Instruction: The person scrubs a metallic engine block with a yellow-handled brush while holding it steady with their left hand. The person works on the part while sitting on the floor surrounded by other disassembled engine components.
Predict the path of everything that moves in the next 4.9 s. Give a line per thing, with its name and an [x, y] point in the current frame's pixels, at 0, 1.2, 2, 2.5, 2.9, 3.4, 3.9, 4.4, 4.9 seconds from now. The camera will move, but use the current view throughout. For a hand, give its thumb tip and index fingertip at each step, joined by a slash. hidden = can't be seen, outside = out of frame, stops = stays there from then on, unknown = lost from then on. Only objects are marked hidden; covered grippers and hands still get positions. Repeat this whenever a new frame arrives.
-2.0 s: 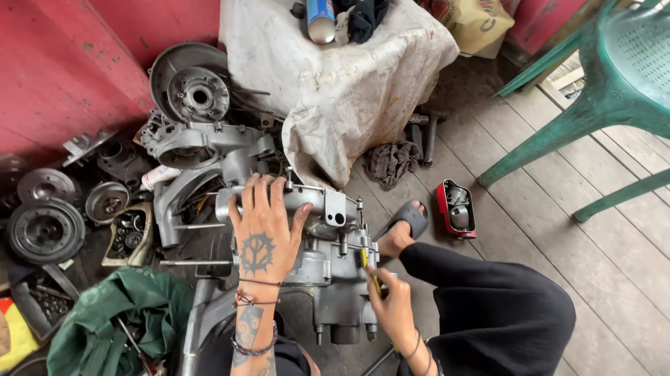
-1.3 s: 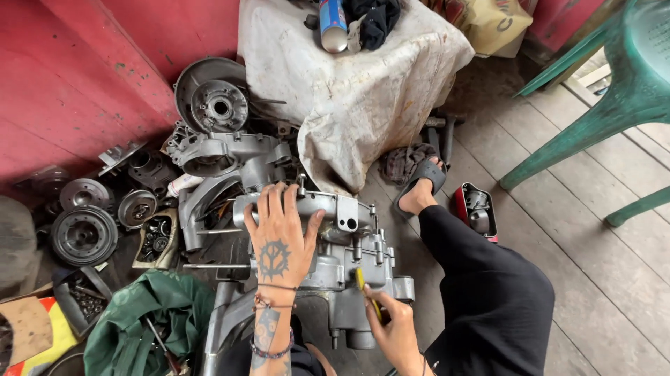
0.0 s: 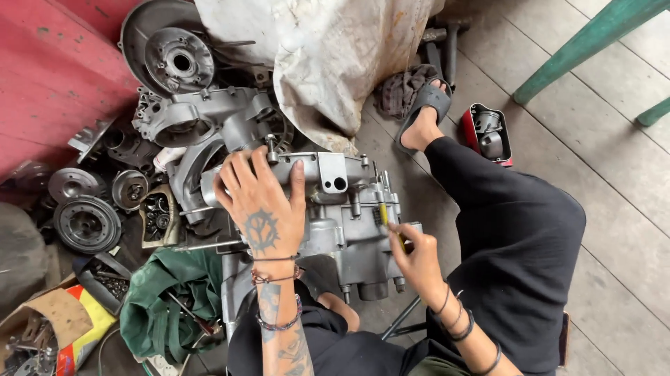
yellow-handled brush: [398, 239] [387, 258] [393, 256] [401, 252] [385, 262] [391, 245] [398, 241] [399, 237] [393, 249]
right hand: [391, 235]/[389, 234] [380, 260]/[373, 257] [383, 255]/[382, 254] [390, 248]/[387, 247] [375, 261]/[373, 254] [382, 245]/[381, 251] [388, 238]/[385, 239] [389, 234]/[386, 230] [384, 247]/[382, 246]

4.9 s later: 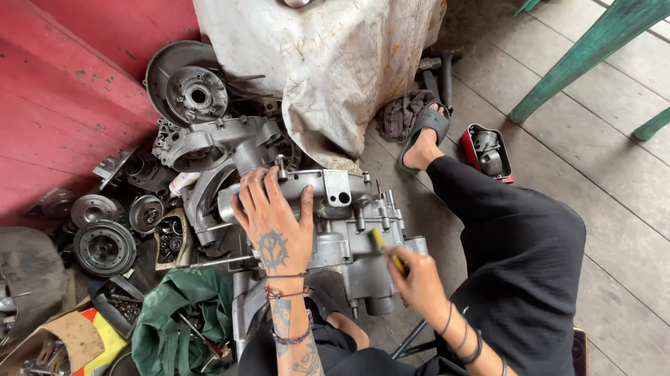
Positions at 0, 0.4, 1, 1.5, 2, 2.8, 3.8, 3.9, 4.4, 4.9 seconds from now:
yellow-handled brush: [396, 261] [404, 263] [412, 252] [414, 254] [409, 244] [390, 251] [399, 241] [395, 228] [396, 252] [376, 265]
right hand: [387, 260]/[385, 259] [394, 262]/[394, 265] [403, 248]/[402, 246] [407, 250]/[409, 250] [402, 238]/[400, 238] [382, 248]/[379, 244] [395, 240]/[392, 236] [393, 230]/[389, 224] [388, 248]/[387, 248] [365, 262]/[363, 262]

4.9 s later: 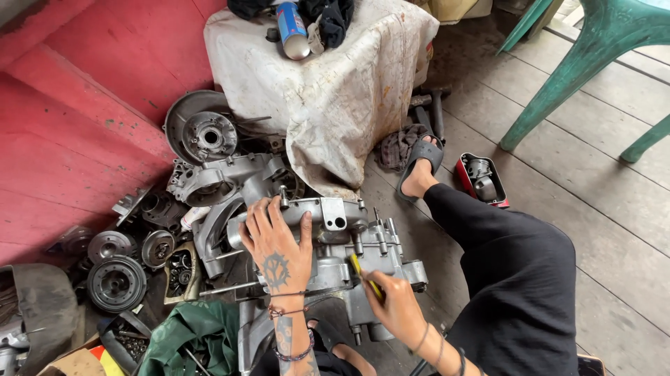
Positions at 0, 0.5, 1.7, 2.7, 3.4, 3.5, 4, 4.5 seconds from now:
yellow-handled brush: [373, 286] [379, 273] [392, 257] [410, 277] [400, 285] [396, 281] [408, 311] [419, 319]
right hand: [362, 284]/[361, 284] [367, 270]/[369, 274] [374, 260]/[376, 259] [394, 271]/[397, 276] [373, 295]/[372, 291] [371, 292]/[372, 289] [395, 314]/[387, 316] [400, 320]/[400, 322]

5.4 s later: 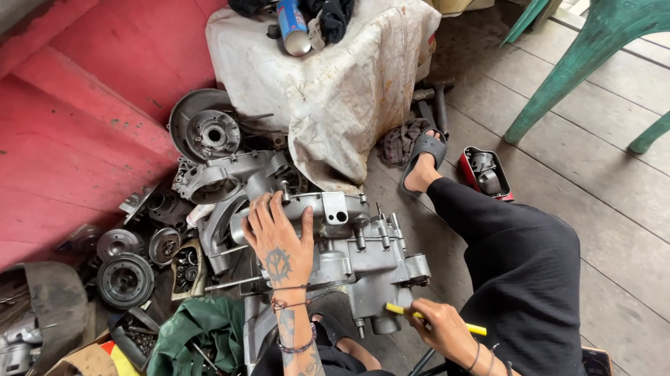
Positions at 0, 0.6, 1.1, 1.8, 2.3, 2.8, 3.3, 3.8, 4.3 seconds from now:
yellow-handled brush: [427, 317] [422, 319] [419, 305] [418, 312] [428, 295] [420, 313] [421, 301] [419, 282] [403, 271]
right hand: [409, 313]/[411, 312] [400, 317]/[404, 318] [408, 302]/[406, 306] [401, 310]/[400, 312] [407, 291]/[412, 292] [399, 311]/[409, 314] [405, 298]/[410, 301] [404, 277]/[415, 288] [388, 268]/[396, 274]

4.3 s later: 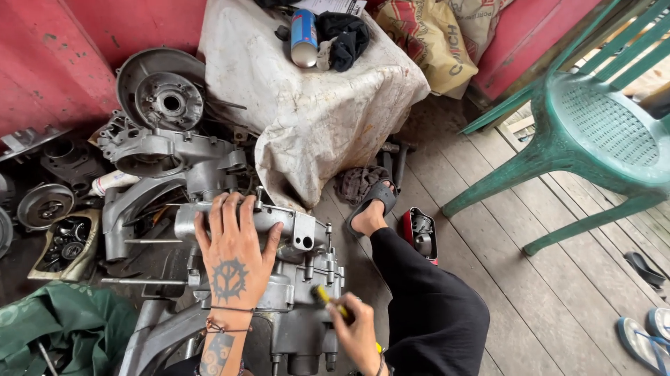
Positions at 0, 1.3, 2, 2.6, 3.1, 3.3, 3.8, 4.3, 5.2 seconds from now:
right hand: [328, 306]/[334, 315] [323, 305]/[333, 315] [321, 313]/[324, 317] [333, 298]/[335, 304] [319, 311]/[323, 316] [327, 302]/[337, 313] [329, 306]/[335, 313] [338, 295]/[346, 307] [338, 295]/[347, 308]

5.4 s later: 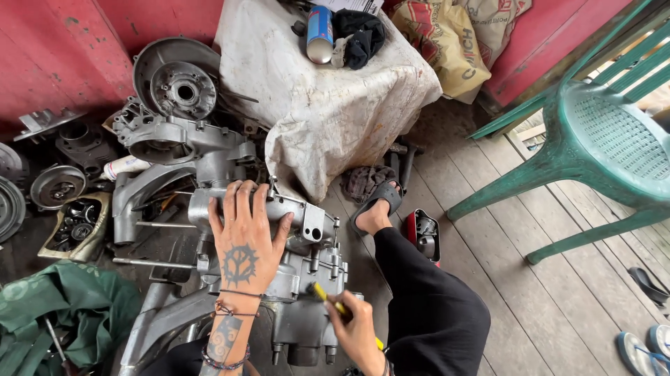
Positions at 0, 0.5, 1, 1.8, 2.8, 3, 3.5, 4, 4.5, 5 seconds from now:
yellow-handled brush: [340, 308] [336, 311] [333, 305] [333, 305] [336, 299] [336, 289] [334, 311] stops
right hand: [324, 304]/[328, 307] [320, 306]/[325, 311] [317, 299]/[323, 305] [317, 299]/[323, 305] [323, 292]/[335, 304] [323, 282]/[326, 289] [317, 303]/[325, 312] [315, 310]/[325, 318] [317, 298]/[323, 304] [316, 305]/[324, 314]

